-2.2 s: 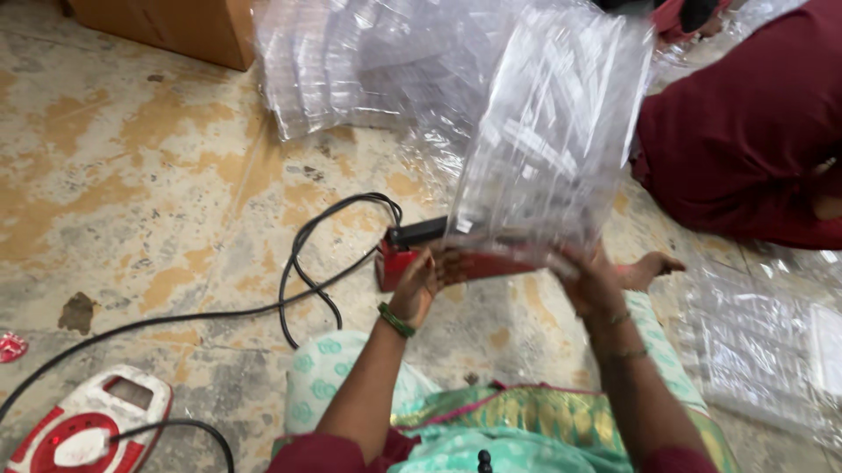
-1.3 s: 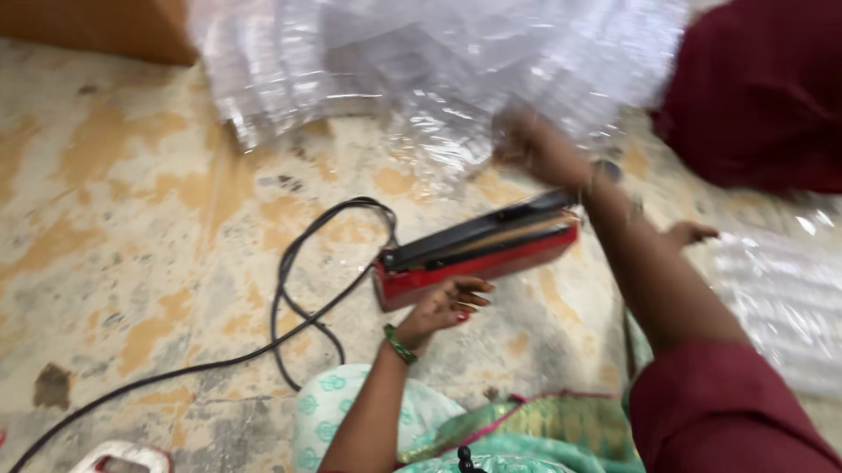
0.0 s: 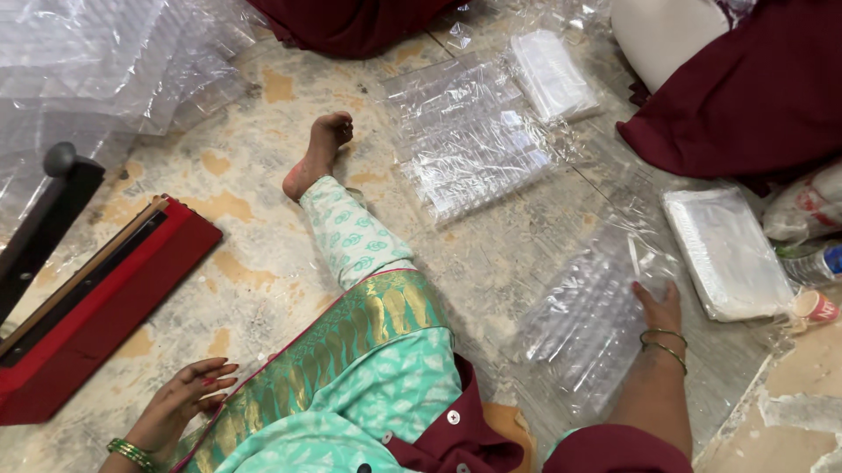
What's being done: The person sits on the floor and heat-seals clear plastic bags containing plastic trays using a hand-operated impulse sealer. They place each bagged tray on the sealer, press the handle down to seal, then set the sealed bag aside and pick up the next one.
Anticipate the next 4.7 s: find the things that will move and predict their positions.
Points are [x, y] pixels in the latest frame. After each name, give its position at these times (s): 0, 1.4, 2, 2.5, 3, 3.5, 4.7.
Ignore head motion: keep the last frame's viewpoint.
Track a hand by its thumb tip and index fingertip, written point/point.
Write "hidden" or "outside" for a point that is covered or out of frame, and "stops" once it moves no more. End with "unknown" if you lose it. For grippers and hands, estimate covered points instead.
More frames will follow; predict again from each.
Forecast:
clear bag of plastic trays: [592, 315] [573, 275] [131, 306] outside [37, 388] [27, 384] [256, 231]
left hand: [205, 378]/[223, 363] [227, 334]/[233, 297] [163, 100]/outside outside outside [59, 357]/outside [121, 83]/[108, 85]
right hand: [630, 280]/[669, 274] [661, 152]/[667, 171] outside/[163, 8] [96, 254]/[111, 231] [174, 240]/[188, 219] [160, 239]/[169, 219] [354, 273]/[362, 238]

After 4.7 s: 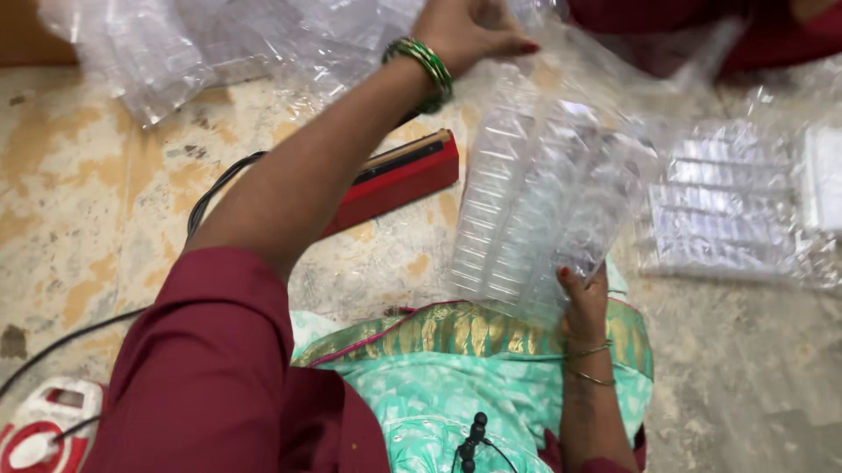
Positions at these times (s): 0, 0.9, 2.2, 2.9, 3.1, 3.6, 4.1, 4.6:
red and black impulse sealer: [382, 173] [382, 173] [380, 175] [372, 176] [368, 176] [367, 174] [369, 173] [351, 180]
clear bag of plastic trays: [546, 204] [425, 255] [405, 261] [405, 261] [405, 261] [405, 261] [405, 261] [401, 245]
left hand: [535, 45]/[517, 40] [359, 150]/[348, 153] [336, 163]/[328, 169] [335, 165]/[326, 173] [334, 166]/[325, 173] [329, 164]/[322, 173] [333, 154]/[324, 164] [378, 227]/[330, 231]
right hand: [563, 272]/[578, 245] [475, 273]/[469, 267] [454, 81]/[466, 121] [451, 93]/[470, 125] [450, 92]/[468, 124] [447, 88]/[463, 120] [451, 64]/[473, 89] [449, 267]/[460, 264]

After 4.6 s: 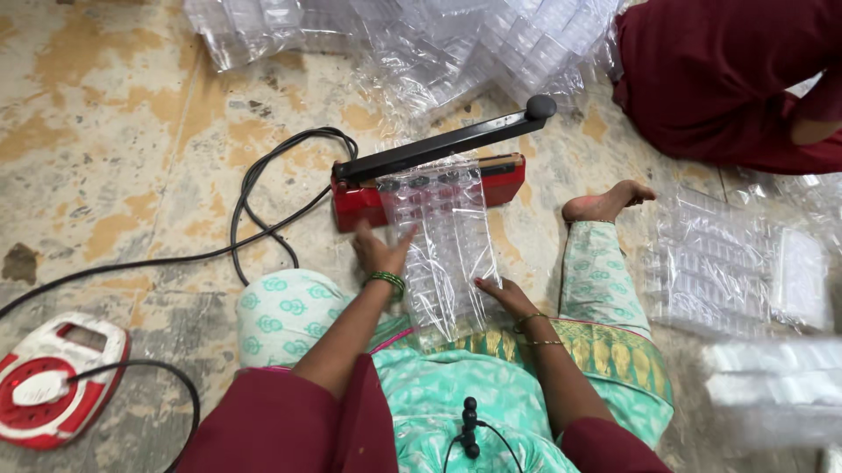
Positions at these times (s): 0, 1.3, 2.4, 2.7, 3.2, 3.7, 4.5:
clear bag of plastic trays: [441, 250] [493, 203] hidden hidden hidden hidden hidden
clear bag of plastic trays: hidden hidden [732, 420] [732, 420] [732, 420] [705, 415] outside
left hand: [418, 228]/[367, 220] [452, 223]/[436, 173] [420, 281]/[434, 249] [406, 279]/[420, 255] [372, 294]/[378, 279] [359, 284]/[359, 273] [469, 249]/[469, 227]
right hand: [475, 280]/[479, 278] [529, 292]/[512, 271] [599, 116]/[614, 113] [675, 392]/[673, 391] [780, 451]/outside [773, 438]/[776, 467] outside

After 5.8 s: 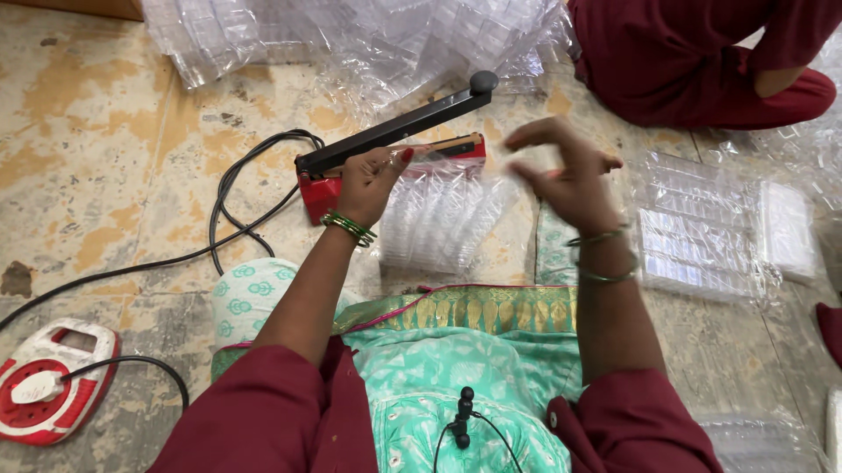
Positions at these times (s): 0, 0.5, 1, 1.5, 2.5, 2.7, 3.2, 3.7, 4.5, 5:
clear bag of plastic trays: [441, 217] [435, 219] [445, 218] [516, 189] [446, 238] [431, 240] stops
left hand: [410, 155]/[406, 166] [408, 155]/[414, 154] [413, 173]/[411, 168] [500, 63]/[493, 60] [380, 146]/[364, 142] [364, 141]/[353, 144] [369, 143]/[363, 147] [365, 162]/[360, 167] [357, 172]/[354, 175] [359, 170]/[353, 174]
right hand: [509, 169]/[518, 142] [531, 195]/[538, 187] [506, 237]/[549, 185] [502, 260]/[505, 237] [485, 263]/[474, 253] [463, 263]/[455, 254] [519, 86]/[516, 94] [481, 106]/[480, 123] [474, 118]/[483, 137] [469, 114]/[479, 135]

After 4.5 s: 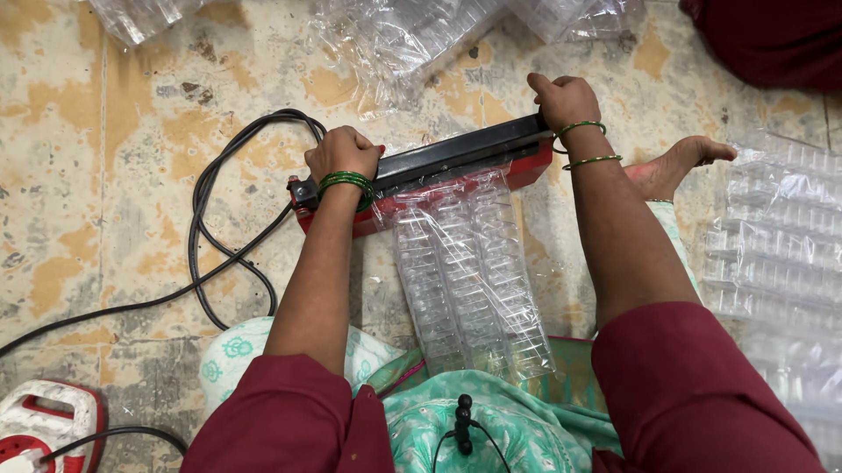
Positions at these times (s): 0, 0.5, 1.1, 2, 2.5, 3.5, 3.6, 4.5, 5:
red and black impulse sealer: [432, 168] [430, 168] [425, 160] [412, 177] stops
clear bag of plastic trays: [471, 279] [471, 279] [471, 279] [518, 250] [528, 238] outside outside hidden hidden
left hand: [371, 151]/[368, 154] [373, 149]/[366, 155] [386, 106]/[362, 93] [479, 317]/[456, 250] [477, 320]/[445, 236] [438, 246]/[453, 208] [427, 245]/[446, 210] [413, 266]/[437, 229] [396, 278]/[398, 258]
right hand: [533, 77]/[540, 100] [527, 72]/[536, 98] [512, 238]/[530, 213] [540, 335]/[553, 278] [552, 334]/[573, 268] outside outside [700, 308]/[695, 282] [812, 457]/[792, 453]

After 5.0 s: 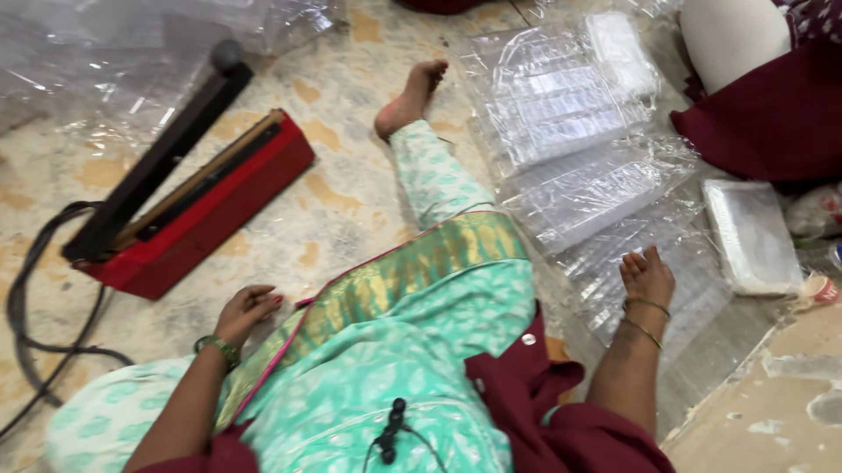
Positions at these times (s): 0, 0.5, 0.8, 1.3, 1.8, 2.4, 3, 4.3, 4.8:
clear bag of plastic trays: [599, 193] [599, 193] [590, 190] [616, 171] [249, 238] [220, 272] [286, 243] [293, 245] [292, 248]
left hand: [274, 299]/[273, 284] [259, 323]/[252, 311] [264, 321]/[257, 311] [285, 278]/[281, 260] [260, 226]/[197, 139] [203, 215]/[210, 205] [226, 195]/[222, 194] [162, 191]/[156, 199] [154, 181]/[152, 187]
right hand: [658, 241]/[648, 247] [660, 161]/[659, 191] [651, 172]/[659, 180] [665, 109]/[713, 105] [376, 157]/[378, 100] [339, 154]/[352, 135] [350, 260]/[346, 209] [348, 233]/[338, 222] [344, 229]/[341, 220]

